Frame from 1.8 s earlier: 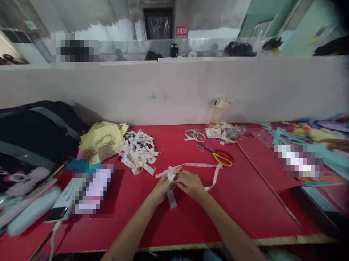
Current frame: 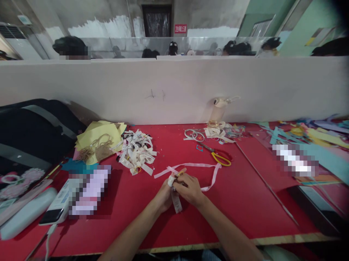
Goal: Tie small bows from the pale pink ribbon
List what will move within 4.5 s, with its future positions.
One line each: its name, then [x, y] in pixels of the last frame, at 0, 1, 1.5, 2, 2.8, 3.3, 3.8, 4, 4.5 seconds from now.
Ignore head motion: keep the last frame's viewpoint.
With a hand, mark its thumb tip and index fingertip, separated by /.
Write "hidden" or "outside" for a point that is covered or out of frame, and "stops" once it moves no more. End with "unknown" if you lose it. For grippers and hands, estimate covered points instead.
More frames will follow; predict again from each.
pale ribbon bow on a yellow elastic band: [171, 182] [170, 180] [170, 180] [171, 178] [173, 178] [172, 177] [169, 176] stops
left hand: [174, 172]/[185, 173] [173, 173]/[178, 174] [174, 172]/[179, 172] [175, 173]/[177, 166] [180, 176]/[178, 165] [178, 174]/[177, 164] [175, 173]/[173, 161] [174, 172]/[171, 161] [171, 173]/[168, 158]
right hand: [176, 182]/[175, 185] [177, 183]/[172, 179] [177, 183]/[172, 181] [177, 179]/[176, 180] [179, 177]/[182, 175] [183, 174]/[187, 176] [176, 190]/[176, 192] [176, 192]/[174, 194] [179, 182]/[180, 183]

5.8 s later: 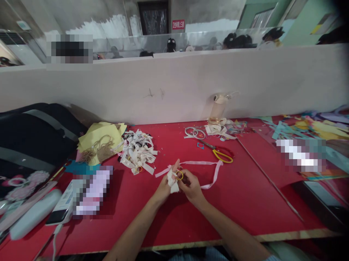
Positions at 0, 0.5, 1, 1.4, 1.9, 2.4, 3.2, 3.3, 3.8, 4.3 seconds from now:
left hand: [176, 174]/[177, 161] [178, 176]/[176, 161] [172, 171]/[175, 161] [172, 171]/[176, 160] [172, 169]/[176, 159] [171, 169]/[174, 159] [170, 168]/[176, 160] [172, 169]/[177, 161] [178, 176]/[179, 161] [170, 169]/[175, 159]

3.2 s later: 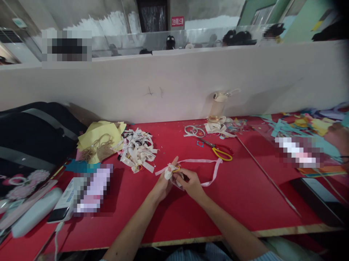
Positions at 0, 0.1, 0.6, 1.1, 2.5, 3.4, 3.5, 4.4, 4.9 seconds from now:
pale ribbon bow on a yellow elastic band: [170, 173] [170, 173] [173, 176] [170, 172] [173, 176] stops
left hand: [170, 166]/[176, 158] [172, 167]/[177, 159] [178, 174]/[179, 159] [170, 167]/[175, 158] [178, 170]/[183, 163] [179, 172]/[183, 164] [180, 173]/[185, 166] [178, 171]/[183, 164] [177, 174]/[180, 162]
right hand: [176, 176]/[173, 173] [175, 175]/[173, 173] [174, 177]/[175, 181] [179, 173]/[178, 174] [175, 183]/[176, 181] [175, 185]/[176, 184] [175, 186]/[178, 186] [176, 184]/[175, 182] [179, 182]/[174, 183]

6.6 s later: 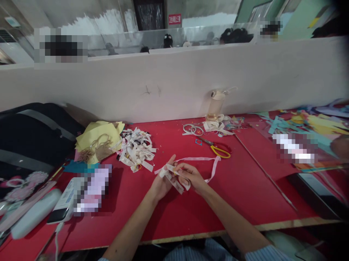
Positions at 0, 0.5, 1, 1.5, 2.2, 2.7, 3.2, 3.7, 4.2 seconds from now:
right hand: [180, 170]/[177, 171] [176, 178]/[170, 178] [174, 179]/[168, 177] [174, 180]/[169, 181] [178, 178]/[174, 175] [180, 171]/[178, 167] [176, 179]/[174, 176] [175, 181]/[172, 181] [180, 178]/[172, 178]

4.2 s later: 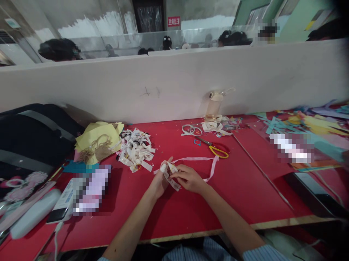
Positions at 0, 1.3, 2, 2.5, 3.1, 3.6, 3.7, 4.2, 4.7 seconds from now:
left hand: [166, 162]/[172, 158] [163, 161]/[169, 156] [172, 166]/[177, 162] [172, 167]/[176, 161] [172, 167]/[177, 165] [172, 166]/[175, 168] [172, 166]/[176, 168] [173, 167]/[179, 165] [174, 168]/[178, 169]

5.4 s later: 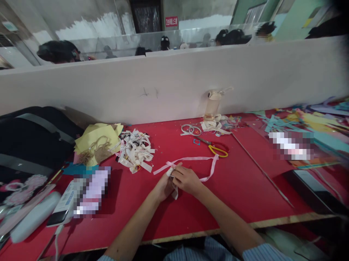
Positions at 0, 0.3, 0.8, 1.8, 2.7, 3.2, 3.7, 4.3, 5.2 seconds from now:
pale ribbon bow on a yellow elastic band: [170, 173] [170, 173] [168, 171] [166, 170] [166, 171] [166, 171] [170, 172] [169, 174] [163, 171]
left hand: [175, 170]/[179, 167] [174, 168]/[178, 164] [173, 168]/[176, 161] [172, 168]/[165, 154] [172, 168]/[165, 152] [174, 170]/[170, 155] [177, 171]/[178, 161] [177, 175]/[173, 157] [167, 168]/[162, 152]
right hand: [174, 177]/[171, 176] [174, 177]/[170, 176] [175, 176]/[170, 173] [179, 175]/[178, 175] [179, 180]/[170, 168] [178, 182]/[168, 171] [177, 180]/[170, 169] [175, 176]/[175, 173] [176, 189]/[175, 193]

